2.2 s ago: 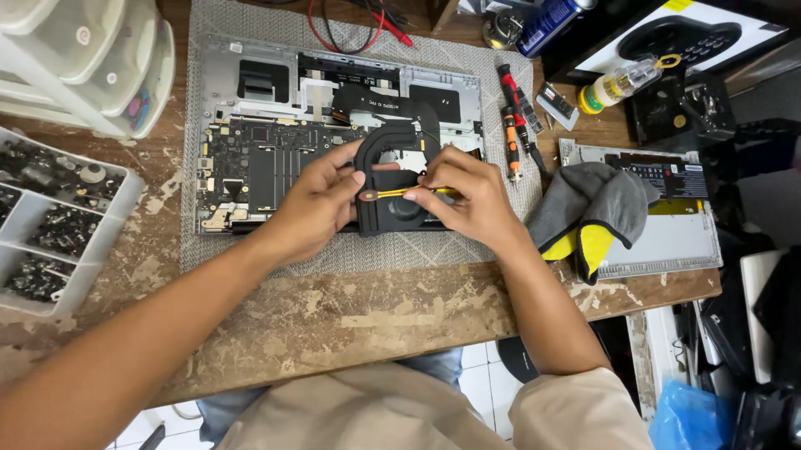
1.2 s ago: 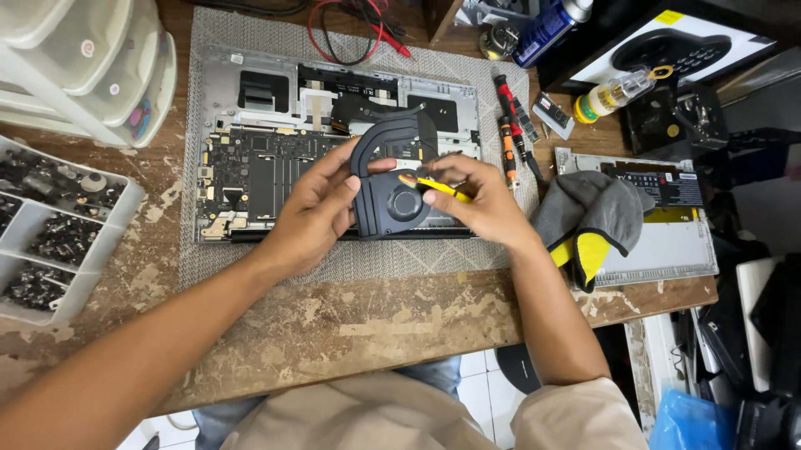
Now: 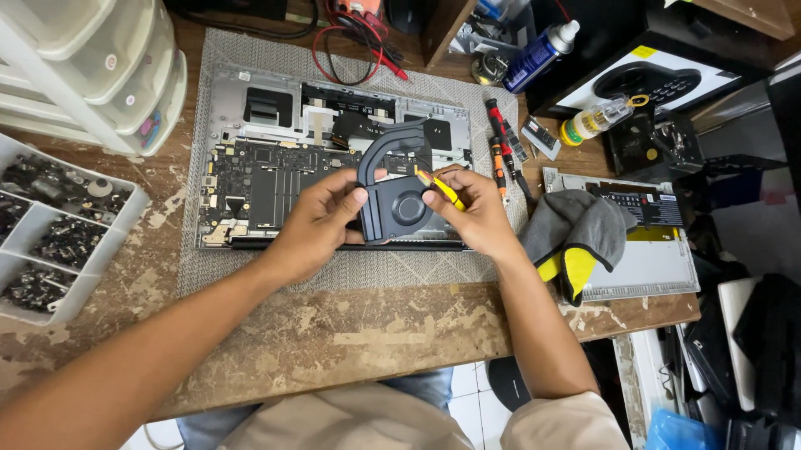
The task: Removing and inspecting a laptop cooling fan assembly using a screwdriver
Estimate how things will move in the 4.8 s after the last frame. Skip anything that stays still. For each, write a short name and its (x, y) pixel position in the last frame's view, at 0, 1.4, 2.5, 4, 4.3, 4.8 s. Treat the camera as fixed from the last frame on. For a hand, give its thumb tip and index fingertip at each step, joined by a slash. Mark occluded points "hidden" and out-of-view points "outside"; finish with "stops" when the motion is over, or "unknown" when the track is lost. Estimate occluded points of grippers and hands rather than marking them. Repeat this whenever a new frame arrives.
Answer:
black laptop cooling fan with heat pipe: (392, 199) (392, 207) (394, 219) (365, 178) stops
yellow toothbrush: (444, 190) (446, 195) (455, 190) (415, 200) (437, 186) (449, 196)
left hand: (360, 192)/(374, 177) (393, 227)/(389, 182) (392, 251)/(395, 203) (378, 211)/(369, 173) stops
right hand: (428, 199)/(428, 193) (424, 194)/(428, 177) (429, 188)/(435, 172) (413, 199)/(420, 207) (439, 186)/(441, 182) (442, 197)/(454, 195)

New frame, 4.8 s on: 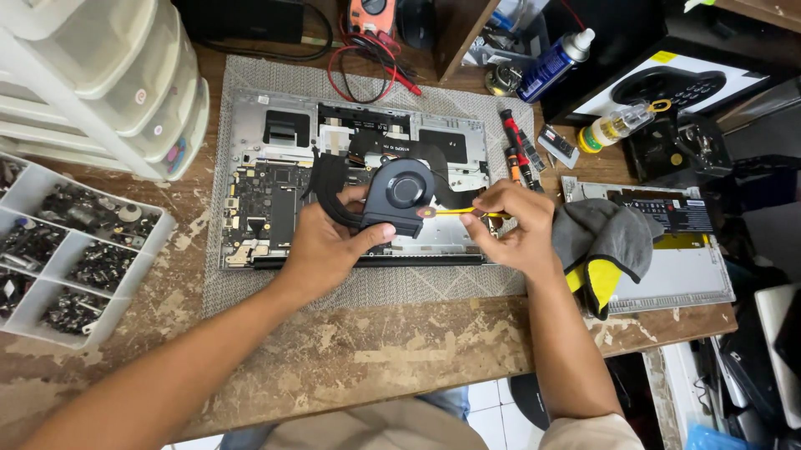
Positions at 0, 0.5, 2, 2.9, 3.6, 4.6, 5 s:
black laptop cooling fan with heat pipe: (384, 196) (383, 191) (401, 212) (399, 220) stops
yellow toothbrush: (467, 211) (433, 217) (486, 160) (460, 189) (496, 165) (501, 194) (501, 194)
small black brush: (538, 186) (538, 186) (538, 186) (538, 186) hidden (545, 192) (515, 196)
left hand: (397, 231)/(386, 189) (395, 227)/(386, 189) (399, 251)/(393, 200) (401, 253)/(402, 211) (402, 252)/(398, 220) (399, 253)/(393, 227) (399, 241)/(390, 212)
right hand: (460, 213)/(473, 210) (430, 219)/(440, 223) (455, 166)/(456, 170) (421, 198)/(426, 194) (495, 169)/(501, 175) (543, 210)/(553, 197) (552, 185)/(557, 172)

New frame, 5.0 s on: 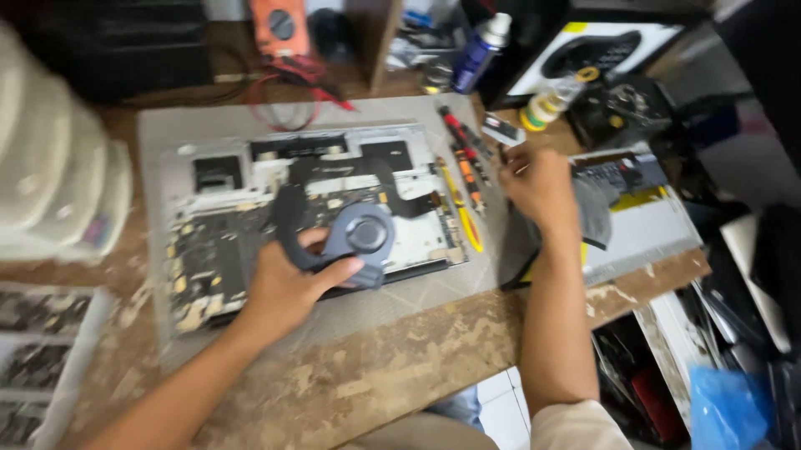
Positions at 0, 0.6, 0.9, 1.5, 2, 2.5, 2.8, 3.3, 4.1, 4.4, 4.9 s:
small black brush: (465, 192) (390, 221) (372, 231) (363, 241) (373, 223) (381, 218) (390, 220) (388, 220) (364, 239) (385, 223) (371, 235)
left hand: (355, 263)/(341, 233) (361, 263)/(353, 229) (361, 262)/(353, 220) (358, 262)/(350, 218) (356, 261)/(348, 215) (356, 260)/(345, 218) (352, 255)/(341, 213) (354, 257)/(342, 215) (357, 261)/(350, 221) stops
right hand: (504, 171)/(507, 157) (380, 225)/(381, 218) (358, 235)/(359, 231) (351, 245)/(350, 242) (360, 227)/(361, 225) (368, 220)/(370, 219) (376, 221)/(378, 222) (376, 220)/(376, 221) (350, 243)/(350, 242) (367, 225)/(368, 223) (359, 239)/(360, 238)

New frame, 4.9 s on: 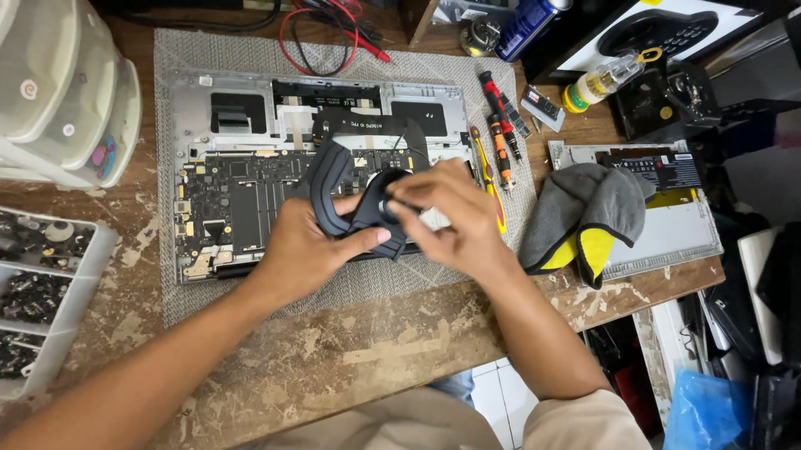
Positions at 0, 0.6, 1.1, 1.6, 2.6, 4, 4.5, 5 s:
small black brush: (405, 204) (403, 202) (407, 220) (459, 179) (470, 225) (452, 216) (454, 215) (447, 190)
left hand: (388, 241)/(381, 192) (387, 240)/(380, 192) (390, 236)/(385, 190) (387, 232)/(384, 196) (380, 223)/(374, 198) stops
right hand: (392, 207)/(393, 206) (391, 206)/(390, 204) (392, 229)/(392, 224) (452, 179)/(455, 171) (453, 214)/(438, 227) (432, 211)/(402, 190) (439, 213)/(423, 188) (438, 196)/(433, 191)

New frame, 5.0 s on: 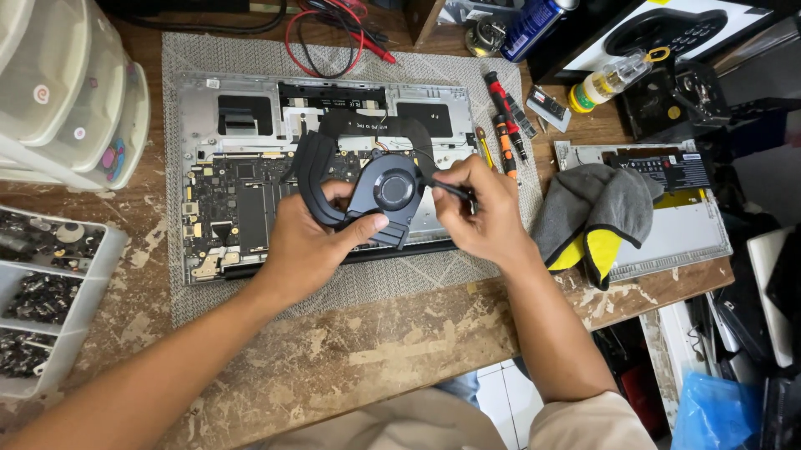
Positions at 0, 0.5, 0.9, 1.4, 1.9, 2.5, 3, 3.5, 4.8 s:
small black brush: (451, 189) (441, 183) (435, 185) (427, 188) (424, 187) (427, 187) (420, 194) (414, 208) (428, 209)
right hand: (442, 194)/(437, 189) (432, 184)/(423, 175) (421, 184)/(412, 178) (412, 186)/(402, 180) (408, 184)/(396, 180) (412, 183)/(400, 179) (408, 194)/(395, 191) (401, 210)/(388, 207) (407, 211)/(404, 211)

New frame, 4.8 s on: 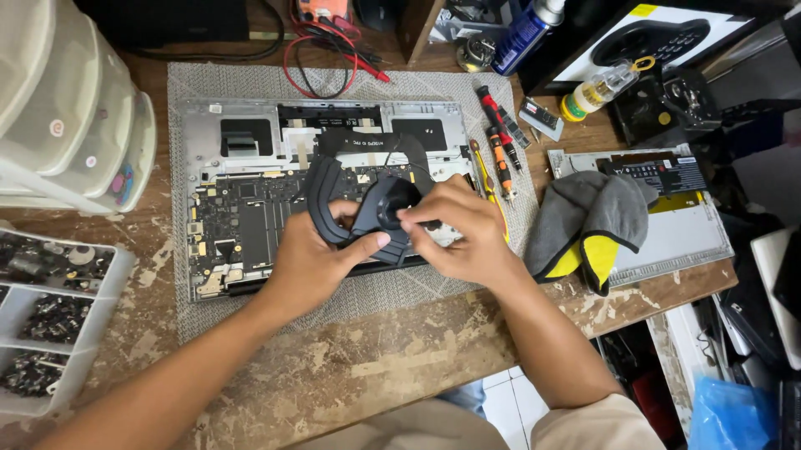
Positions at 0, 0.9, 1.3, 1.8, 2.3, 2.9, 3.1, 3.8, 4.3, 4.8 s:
small black brush: (423, 222) (522, 167) (522, 177) (523, 194) stops
left hand: (386, 240)/(376, 217) (386, 243)/(369, 213) (387, 248)/(361, 208) (389, 248)/(361, 194) (389, 260)/(366, 194) (381, 242)/(361, 194) (373, 228)/(357, 196) (364, 220)/(360, 203) (369, 227)/(364, 196) (381, 246)/(370, 192)
right hand: (403, 225)/(399, 226) (520, 181)/(519, 163) (478, 159)/(472, 153) (392, 262)/(381, 221) (396, 251)/(393, 200) (395, 256)/(386, 197) (390, 257)/(385, 197) (391, 241)/(386, 198) (397, 244)/(390, 197) (397, 239)/(395, 192)

